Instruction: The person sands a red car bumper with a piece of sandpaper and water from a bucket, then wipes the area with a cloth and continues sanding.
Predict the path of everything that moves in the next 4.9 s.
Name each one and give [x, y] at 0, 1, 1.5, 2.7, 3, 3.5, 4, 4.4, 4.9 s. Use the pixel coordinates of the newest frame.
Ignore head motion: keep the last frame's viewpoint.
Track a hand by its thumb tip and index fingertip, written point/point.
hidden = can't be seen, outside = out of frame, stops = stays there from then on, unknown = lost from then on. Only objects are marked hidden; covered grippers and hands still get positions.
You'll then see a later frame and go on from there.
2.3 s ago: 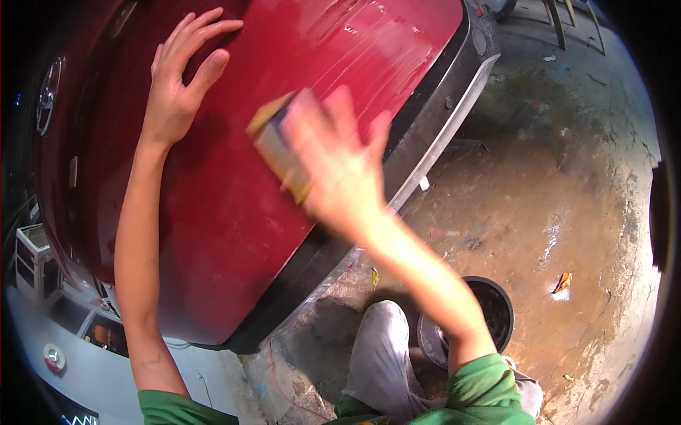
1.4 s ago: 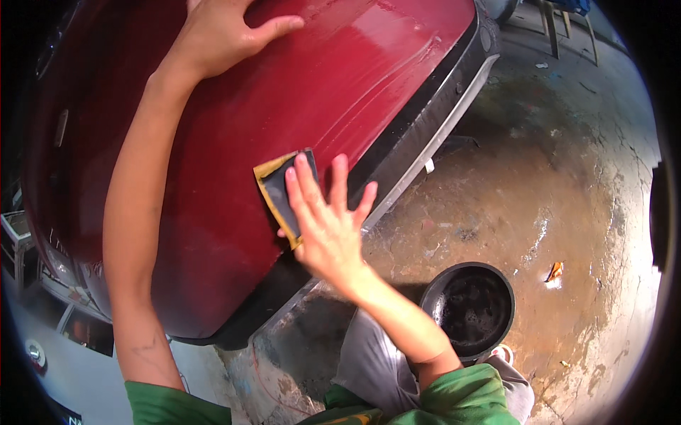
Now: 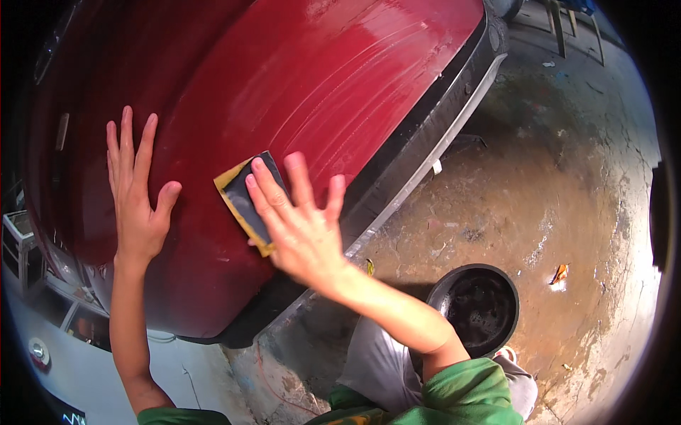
black and yellow folded sandpaper: [253, 202] [279, 185] [282, 164] [487, 236] [525, 262] [488, 289] [493, 289] [488, 272] [509, 273]
dark wet cloth: hidden hidden hidden hidden hidden [455, 312] [440, 305] [459, 303] [473, 294]
right hand: [266, 218]/[262, 161] [291, 194]/[300, 138] [295, 181]/[305, 118] [485, 240]/[490, 238] [518, 260]/[521, 257] [496, 291]/[485, 289] [489, 291]/[495, 287] [482, 283]/[494, 276] [507, 279]/[502, 273]

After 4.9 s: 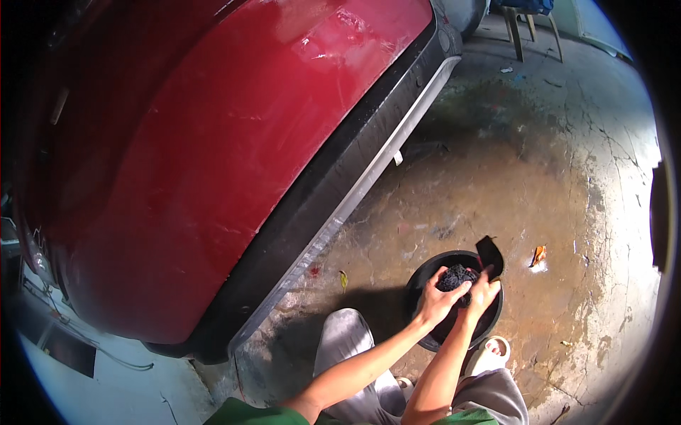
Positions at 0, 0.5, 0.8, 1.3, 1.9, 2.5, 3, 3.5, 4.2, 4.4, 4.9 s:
black and yellow folded sandpaper: [490, 258] [481, 240] [486, 212] [453, 199] [462, 209] [437, 196] [470, 249] [459, 283] [458, 278] [458, 276] [457, 272]
dark wet cloth: [455, 282] [446, 255] [317, 95] [357, 27] [309, 124] [334, 23] [458, 268] hidden hidden hidden hidden
left hand: [465, 281]/[459, 272] [467, 270]/[458, 243] [330, 129]/[332, 98] [346, 32]/[353, 11] [304, 134]/[312, 115] [340, 28]/[340, 11] [455, 276]/[451, 261] [446, 282]/[445, 276] [437, 269]/[435, 281] [421, 140]/[430, 157] [362, 90]/[379, 66]
right hand: [488, 265]/[482, 261] [479, 245]/[470, 240] [484, 217]/[480, 206] [454, 202]/[446, 194] [464, 210]/[456, 204] [438, 197]/[430, 191] [475, 249]/[461, 243] [477, 290]/[467, 282] [483, 289]/[471, 279] [487, 292]/[482, 284] [461, 270]/[455, 268]

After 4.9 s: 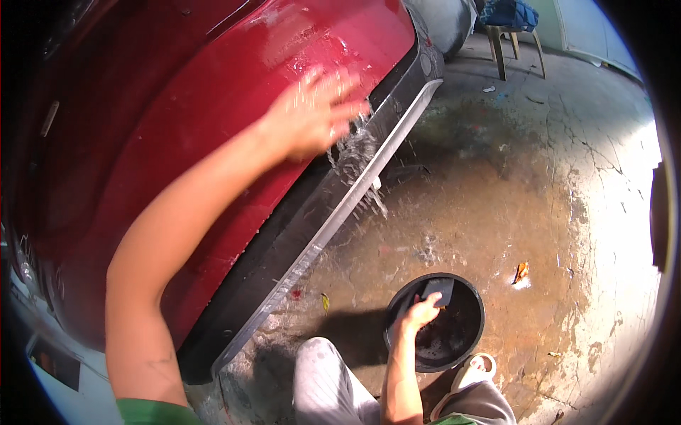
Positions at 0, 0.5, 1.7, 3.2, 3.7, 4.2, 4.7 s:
black and yellow folded sandpaper: [437, 293] [417, 112] [324, 171] [311, 120] [268, 184] [267, 143] [316, 98]
left hand: [341, 121]/[359, 96] [244, 126]/[270, 86] [293, 182]/[286, 145] [191, 75]/[188, 53] [192, 76]/[186, 57] [194, 66]/[189, 51] [197, 64]/[196, 48]
right hand: [442, 292]/[436, 289] [406, 123]/[414, 96] [357, 172]/[341, 165] [320, 133]/[317, 90] [294, 173]/[293, 123] [300, 146]/[292, 96] [316, 125]/[312, 83]

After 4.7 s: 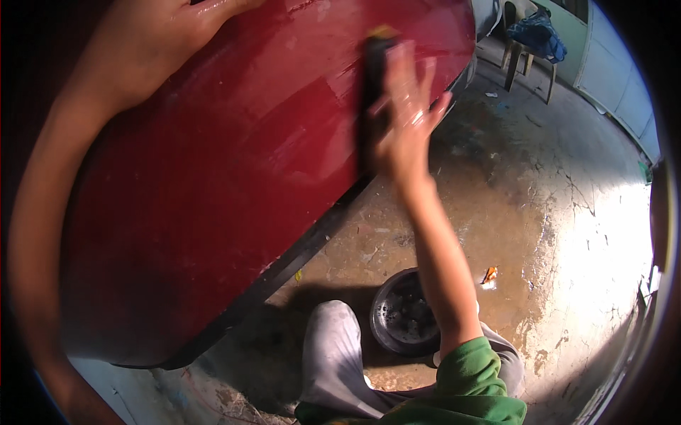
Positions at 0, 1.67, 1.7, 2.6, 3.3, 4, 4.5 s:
black and yellow folded sandpaper: [379, 80] [419, 62] [454, 59] [387, 69] [354, 95] [433, 40] [340, 60]
left hand: outside outside outside outside [276, 200]/[304, 145] [266, 227]/[290, 181] [139, 42]/outside
right hand: [367, 109]/[382, 60] [399, 91]/[417, 56] [412, 82]/[429, 53] [366, 105]/[396, 54] [355, 115]/[393, 72] [403, 55]/[435, 31] [336, 102]/[370, 46]

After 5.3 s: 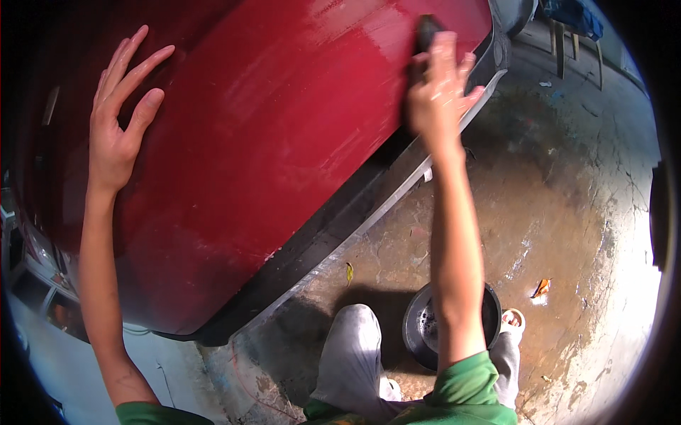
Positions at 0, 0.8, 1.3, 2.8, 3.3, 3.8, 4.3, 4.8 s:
black and yellow folded sandpaper: [428, 51] [314, 169] [330, 106] [334, 63] [357, 85] [513, 132] [412, 86] [389, 84]
left hand: [158, 94]/[165, 54] [149, 104]/[157, 61] [146, 112]/[152, 66] [154, 114]/[158, 66] [164, 118]/[168, 70] [415, 51]/[431, 29] [304, 174]/[335, 136] [287, 178]/[313, 136]
right hand: [396, 81]/[416, 45] [327, 187]/[345, 125] [347, 135]/[364, 73] [344, 96]/[364, 43] [361, 130]/[381, 81] [528, 134]/[506, 121] [408, 121]/[437, 74] [391, 110]/[429, 67]

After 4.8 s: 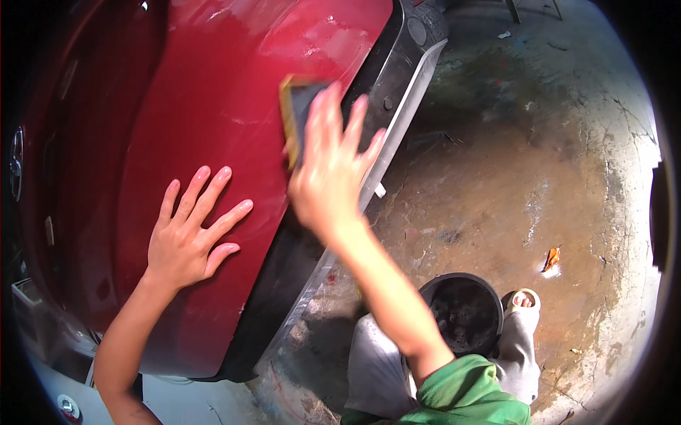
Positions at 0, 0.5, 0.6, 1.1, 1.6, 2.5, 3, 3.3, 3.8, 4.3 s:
black and yellow folded sandpaper: [305, 120] [516, 50] [474, 50] [299, 117] [254, 149] [234, 152] [189, 263] [292, 77] [332, 80] [246, 127]
left hand: [238, 243]/[248, 201] [278, 191]/[293, 149] [314, 121]/[334, 81] [257, 275]/[270, 240] [145, 266]/[126, 226] [152, 277]/[124, 229] [154, 274]/[126, 227] unknown
right hand: [319, 143]/[339, 85] [500, 40]/[498, 46] [468, 40]/[473, 41] [317, 149]/[313, 95] [277, 177]/[260, 121] [250, 184]/[236, 131] [220, 259]/[194, 222] [279, 128]/[278, 77] [319, 115]/[333, 74] [265, 149]/[262, 93]

